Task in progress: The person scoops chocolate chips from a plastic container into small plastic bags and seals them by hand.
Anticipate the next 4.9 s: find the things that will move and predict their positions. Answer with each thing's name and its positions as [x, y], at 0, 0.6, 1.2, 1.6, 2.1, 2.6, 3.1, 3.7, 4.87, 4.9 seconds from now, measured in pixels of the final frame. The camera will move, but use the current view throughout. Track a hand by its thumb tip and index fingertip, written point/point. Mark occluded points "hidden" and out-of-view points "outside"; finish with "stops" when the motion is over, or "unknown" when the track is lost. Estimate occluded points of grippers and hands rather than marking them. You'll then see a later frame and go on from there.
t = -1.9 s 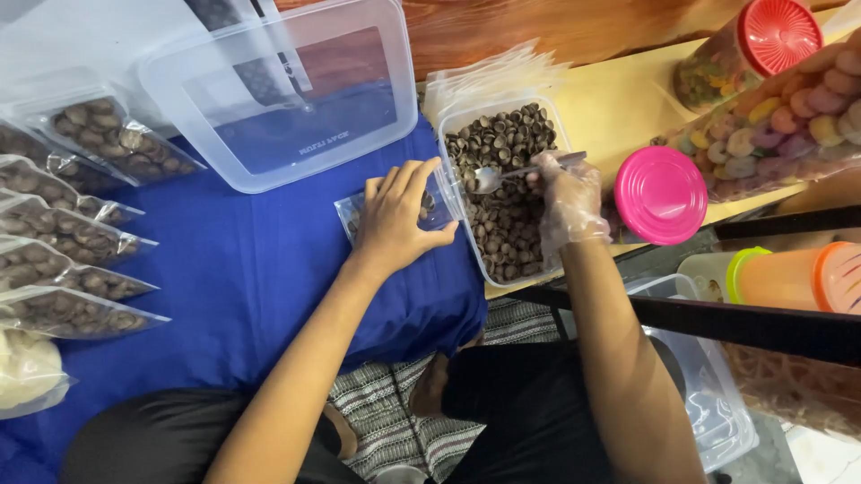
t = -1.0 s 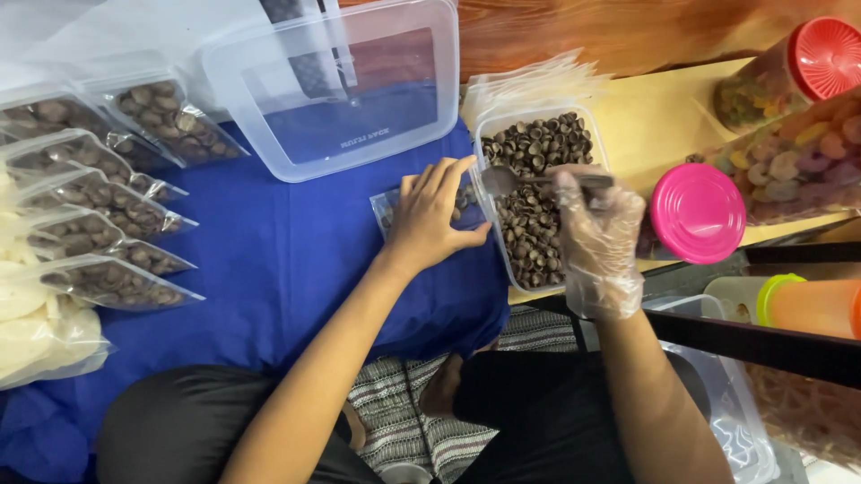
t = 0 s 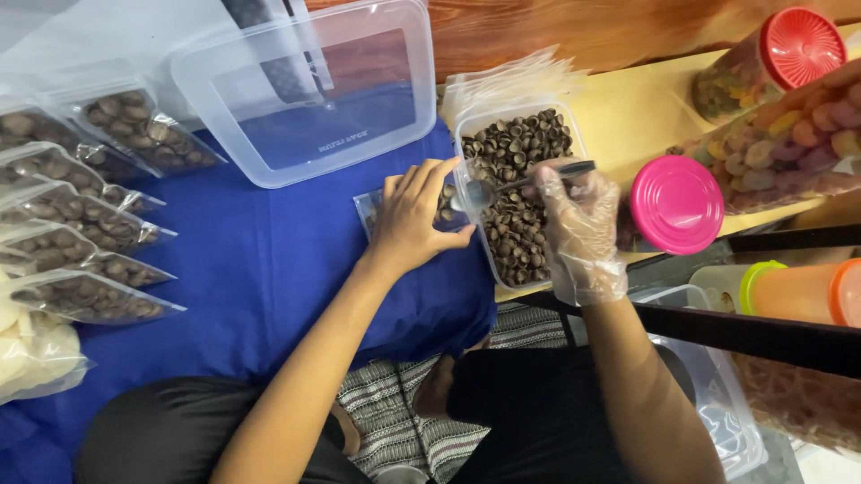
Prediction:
metal spoon with dark handle: [525, 181] [542, 160] [528, 170] [550, 168] [528, 177] [529, 182] [522, 185] [556, 160] [521, 173] [519, 173]
right hand: [538, 165]/[534, 169] [552, 145]/[546, 147] [539, 156]/[533, 159] [570, 156]/[563, 156] [547, 163]/[542, 166] [545, 164]/[538, 169] [534, 163]/[528, 169] [581, 145]/[568, 152] [528, 151]/[529, 155] [525, 151]/[528, 156]

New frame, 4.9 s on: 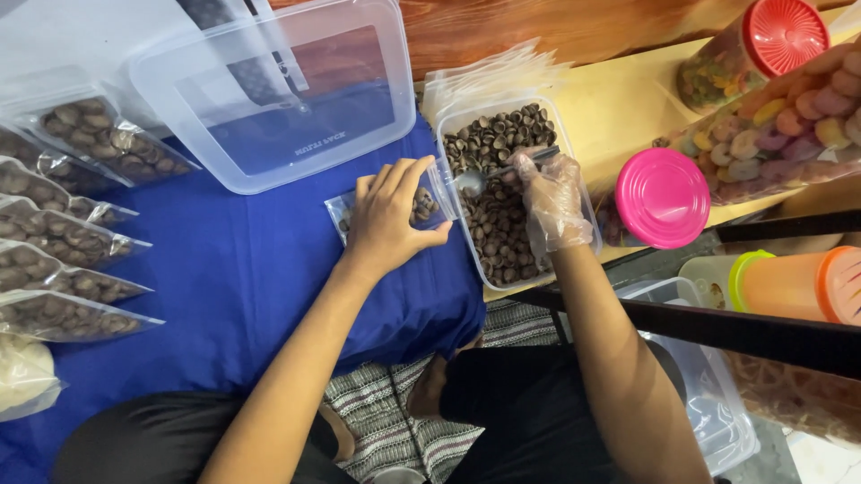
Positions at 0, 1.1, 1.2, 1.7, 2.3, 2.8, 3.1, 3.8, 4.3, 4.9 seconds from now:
right hand: [509, 146]/[513, 151] [514, 144]/[507, 146] [516, 144]/[509, 146] [521, 149]/[516, 147] [517, 151]/[509, 153] [515, 150]/[509, 151] [529, 148]/[520, 149] [517, 145]/[509, 149] [512, 149]/[505, 150] [536, 154]/[529, 156]

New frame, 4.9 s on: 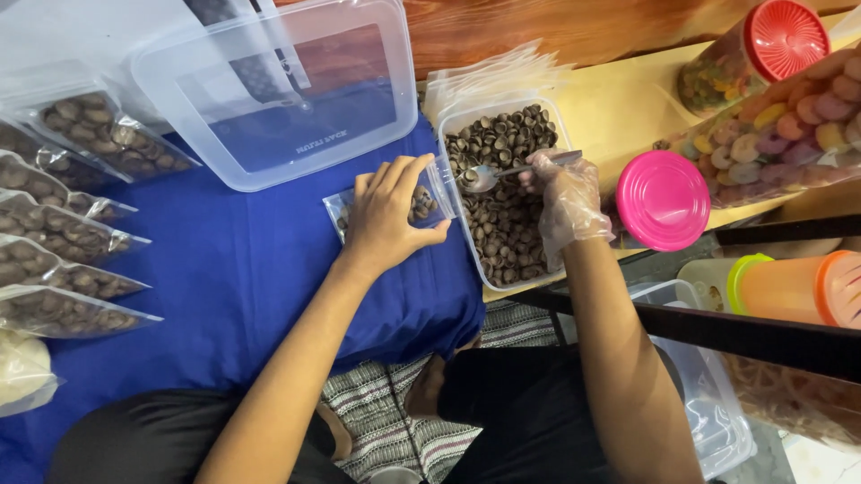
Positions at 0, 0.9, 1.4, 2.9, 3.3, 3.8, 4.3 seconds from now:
metal spoon with dark handle: [521, 169] [511, 168] [533, 161] [536, 160] [513, 179] [502, 200] hidden
small clear zip bag of chocolate chips: [389, 206] [389, 207] [388, 206] [394, 207] [396, 208] [400, 208] [405, 216]
left hand: [448, 225]/[431, 160] [448, 227]/[432, 160] [446, 225]/[431, 157] [452, 226]/[432, 156] [453, 227]/[437, 157] [455, 231]/[441, 159] [454, 249]/[433, 134]
right hand: [537, 155]/[531, 157] [523, 151]/[515, 154] [555, 146]/[548, 147] [558, 148]/[549, 151] [515, 182]/[517, 169] [509, 220]/[522, 207] [455, 178]/[449, 154]

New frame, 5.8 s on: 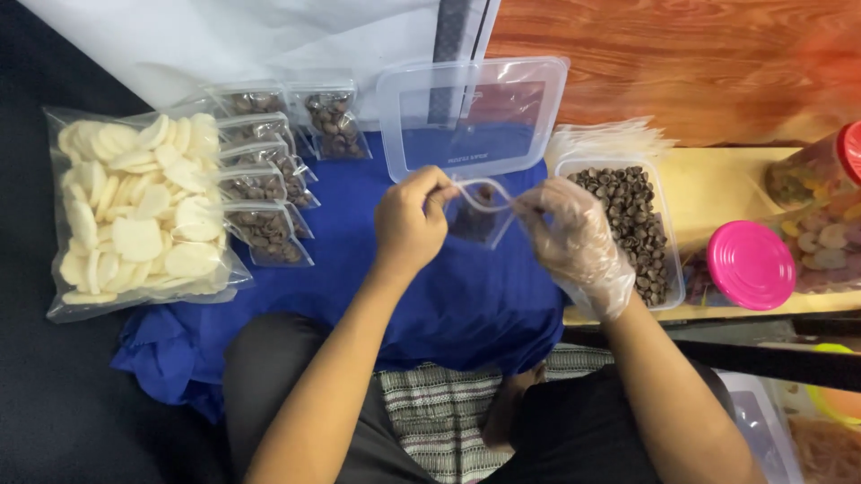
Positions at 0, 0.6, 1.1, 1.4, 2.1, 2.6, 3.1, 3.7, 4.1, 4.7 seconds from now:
small clear zip bag of chocolate chips: [480, 212] [483, 212] [496, 220] [498, 226] [494, 210] [494, 222] [492, 207] [480, 219] [478, 229] [479, 241]
left hand: [455, 185]/[446, 196] [463, 184]/[451, 199] [484, 186]/[473, 201] [485, 192]/[474, 206] [473, 177]/[464, 192] [489, 188]/[479, 200] [475, 169]/[473, 185] [471, 168]/[516, 184] [474, 180]/[535, 217] [489, 196]/[538, 239]
right hand: [519, 205]/[515, 208] [531, 193]/[527, 199] [529, 191]/[523, 195] [518, 188]/[519, 194] [532, 188]/[528, 193] [515, 194]/[512, 198] [536, 178]/[532, 181] [521, 180]/[523, 183] [556, 214]/[524, 192] [543, 232]/[523, 231]

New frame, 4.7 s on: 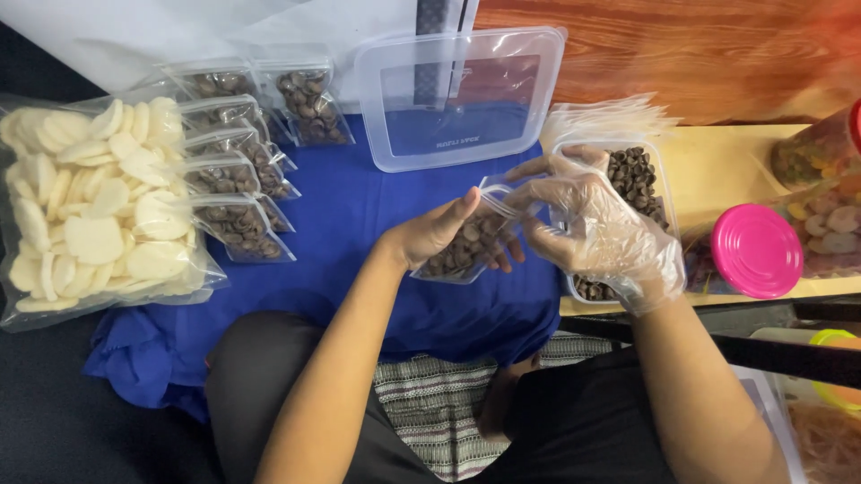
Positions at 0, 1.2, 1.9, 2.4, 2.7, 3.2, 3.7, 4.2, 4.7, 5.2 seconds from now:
left hand: [478, 186]/[534, 230] [478, 176]/[542, 219] [480, 179]/[544, 220] [481, 180]/[543, 215] [480, 182]/[539, 224] [484, 175]/[544, 222] [478, 179]/[540, 232] [480, 173]/[546, 219] [484, 182]/[541, 230] [486, 172]/[543, 226]
right hand: [538, 223]/[517, 222] [527, 218]/[506, 214] [511, 237]/[493, 220] [527, 230]/[500, 222] [526, 236]/[498, 225] [529, 223]/[509, 220] [533, 233]/[526, 227] [512, 232]/[507, 227] [530, 235]/[516, 238] [523, 234]/[501, 221]

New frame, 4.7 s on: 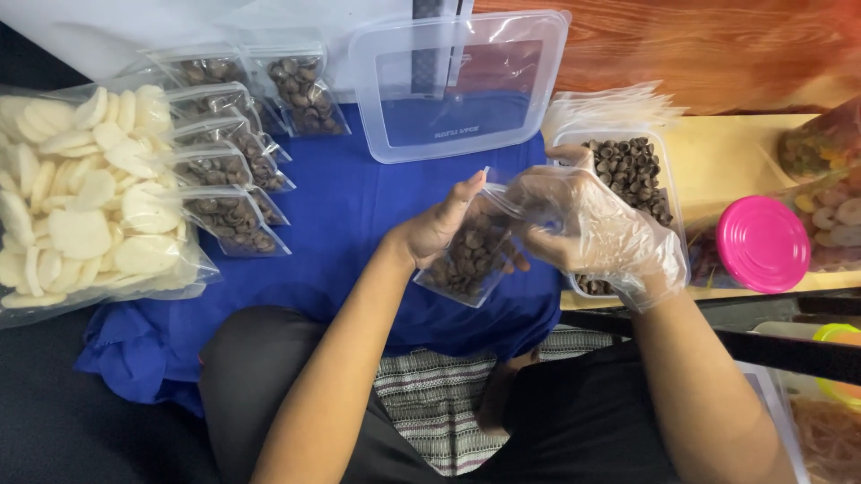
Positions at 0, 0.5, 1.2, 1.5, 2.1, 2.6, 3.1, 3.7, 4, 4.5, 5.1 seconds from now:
metal spoon with dark handle: hidden hidden hidden hidden hidden hidden hidden [580, 217] [590, 207] [601, 196] [607, 191]
small clear zip bag of chocolate chips: [474, 245] [474, 243] [471, 245] [473, 242] [468, 236] [470, 236] [518, 193] [504, 209] [499, 206] stops
left hand: [483, 175]/[542, 224] [484, 164]/[543, 221] [480, 165]/[546, 201] [481, 170]/[544, 207] [470, 171]/[528, 224] [505, 192]/[519, 210] [573, 220]/[542, 173] [546, 239]/[545, 189] [542, 233]/[538, 185] [546, 223]/[533, 174] [546, 227]/[537, 174]
right hand: [530, 229]/[515, 233] [523, 228]/[500, 215] [524, 234]/[496, 219] [531, 230]/[495, 213] [517, 209]/[508, 205] [508, 211]/[507, 204] [598, 162]/[591, 150] [592, 224]/[588, 221] [596, 212]/[591, 207] [601, 174]/[601, 177] [611, 167]/[603, 172]

